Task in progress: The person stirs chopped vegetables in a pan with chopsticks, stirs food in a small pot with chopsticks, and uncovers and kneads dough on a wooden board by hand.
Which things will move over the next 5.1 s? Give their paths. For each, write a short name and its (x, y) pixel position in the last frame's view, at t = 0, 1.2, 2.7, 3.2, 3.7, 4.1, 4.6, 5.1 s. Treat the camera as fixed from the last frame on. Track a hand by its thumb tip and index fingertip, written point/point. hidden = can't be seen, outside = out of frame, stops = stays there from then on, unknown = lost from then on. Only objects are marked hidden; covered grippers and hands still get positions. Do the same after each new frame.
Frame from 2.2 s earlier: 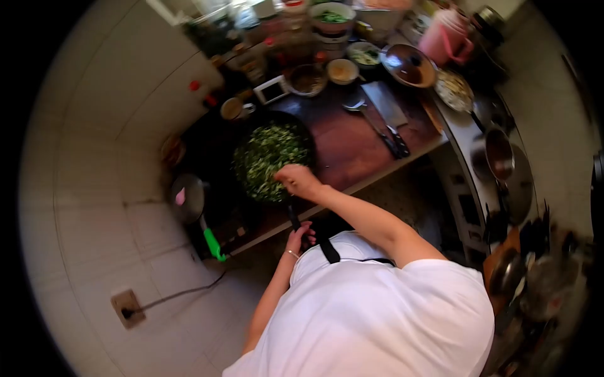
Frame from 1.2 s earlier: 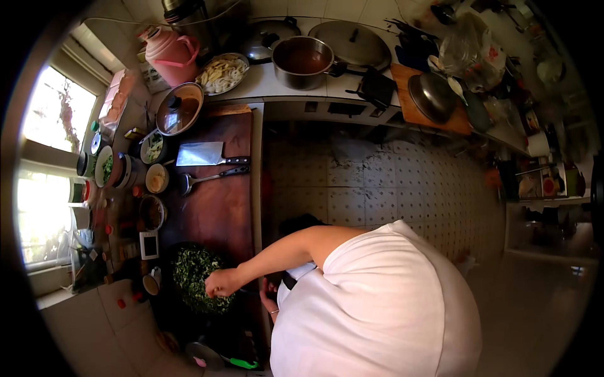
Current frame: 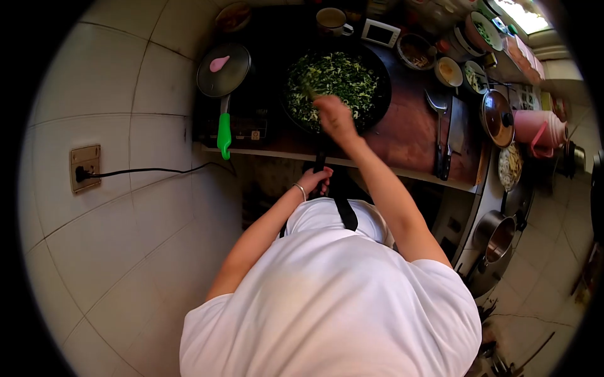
light wooden chopsticks: (312, 95) (384, 103) (354, 131) (381, 84) (332, 131) stops
left hand: (330, 173)/(331, 173) (331, 170)/(330, 170) (329, 169)/(325, 171) (322, 175)/(319, 175) (320, 168)/(318, 169) (321, 161)/(318, 161) (288, 153)/(290, 154) (293, 155)/(288, 139)
right hand: (321, 106)/(317, 102) (379, 104)/(377, 100) (355, 133)/(352, 129) (377, 83)/(373, 78) (337, 141)/(332, 135) (383, 138)/(389, 134) (381, 120)/(386, 118) (395, 123)/(399, 121)

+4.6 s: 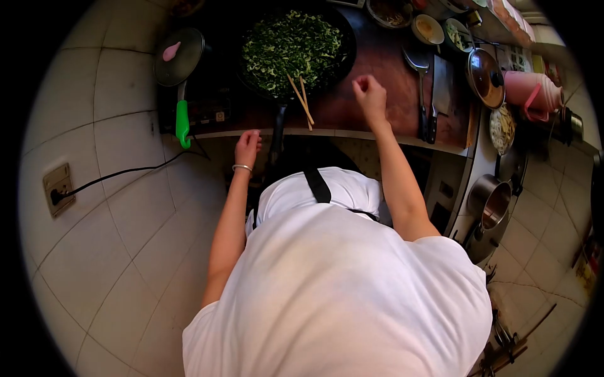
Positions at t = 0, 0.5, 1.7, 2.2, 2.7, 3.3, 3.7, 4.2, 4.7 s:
left hand: (255, 129)/(258, 130) (262, 131)/(255, 115) (265, 138)/(255, 115) (267, 138)/(256, 115) (268, 139)/(255, 115) (269, 137)/(254, 114) (268, 137)/(257, 120) (255, 138)/(251, 129) (153, 68)/(146, 60)
right hand: (353, 83)/(358, 80) (371, 86)/(375, 82) (360, 86)/(364, 83) (368, 66)/(372, 67) (361, 93)/(365, 90) (356, 58)/(359, 57) outside unknown

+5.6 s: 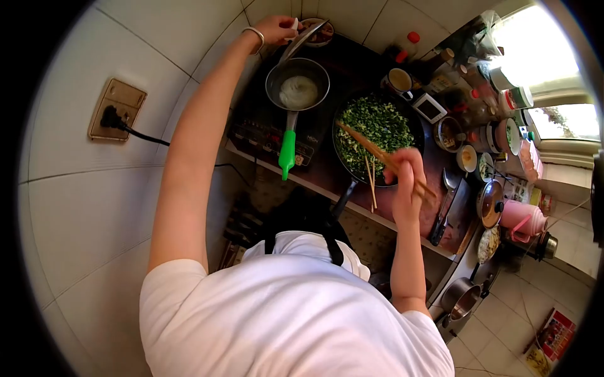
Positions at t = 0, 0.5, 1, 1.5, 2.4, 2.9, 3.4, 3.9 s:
long brown chopsticks: (385, 160) (324, 95) (341, 113) (343, 91) (287, 97) (298, 97) (313, 86) (308, 80)
glass lid with pink knob: (302, 40) (356, 55) (360, 71) (354, 65) stops
left hand: (299, 32)/(302, 28) (365, 48)/(363, 44) (366, 61)/(360, 59) (355, 24)/(354, 14) (280, 127)/(284, 125) stops
right hand: (403, 161)/(392, 155) (315, 91)/(316, 87) (330, 104)/(332, 93) (348, 89)/(347, 87) (295, 84)/(295, 87) (306, 89)/(306, 91) (324, 78)/(324, 81) (316, 72)/(317, 73)

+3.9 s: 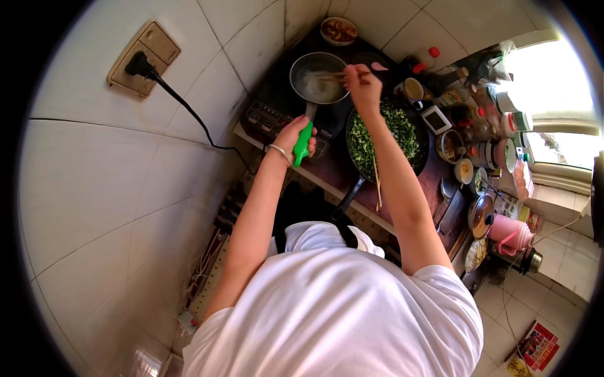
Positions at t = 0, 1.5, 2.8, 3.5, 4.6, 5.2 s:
long brown chopsticks: (338, 75) (336, 84) (327, 82) (339, 73) (339, 79) (332, 88)
right hand: (347, 69)/(347, 70) (341, 74)/(340, 79) (333, 75)/(335, 78) (343, 64)/(343, 67) (344, 72)/(342, 76) (334, 81)/(335, 83)

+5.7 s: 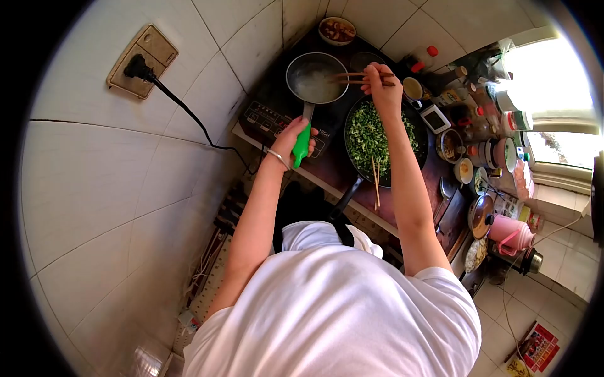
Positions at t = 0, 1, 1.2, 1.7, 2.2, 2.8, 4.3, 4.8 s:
long brown chopsticks: (357, 78) (349, 89) (339, 92) (353, 76) (353, 80) (359, 84) (341, 80) (340, 73)
right hand: (370, 67)/(366, 69) (375, 88)/(366, 90) (351, 88)/(344, 90) (366, 64)/(362, 66) (373, 62)/(368, 68) (373, 72)/(367, 75) (343, 71)/(343, 75) (344, 67)/(340, 70)

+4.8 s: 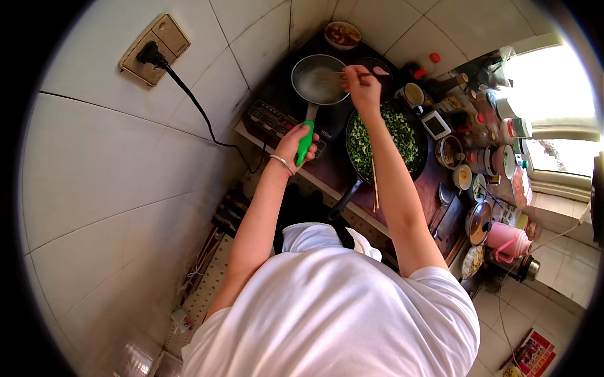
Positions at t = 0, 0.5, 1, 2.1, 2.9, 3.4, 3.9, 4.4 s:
long brown chopsticks: (344, 74) (339, 84) (336, 88) (345, 80) (347, 82) (347, 84) (337, 85) (331, 87)
right hand: (348, 70)/(344, 72) (344, 72)/(341, 76) (337, 78)/(336, 82) (349, 74)/(348, 74) (347, 75)/(346, 76) (350, 78)/(350, 79) (343, 77)/(339, 79) (340, 77)/(336, 79)

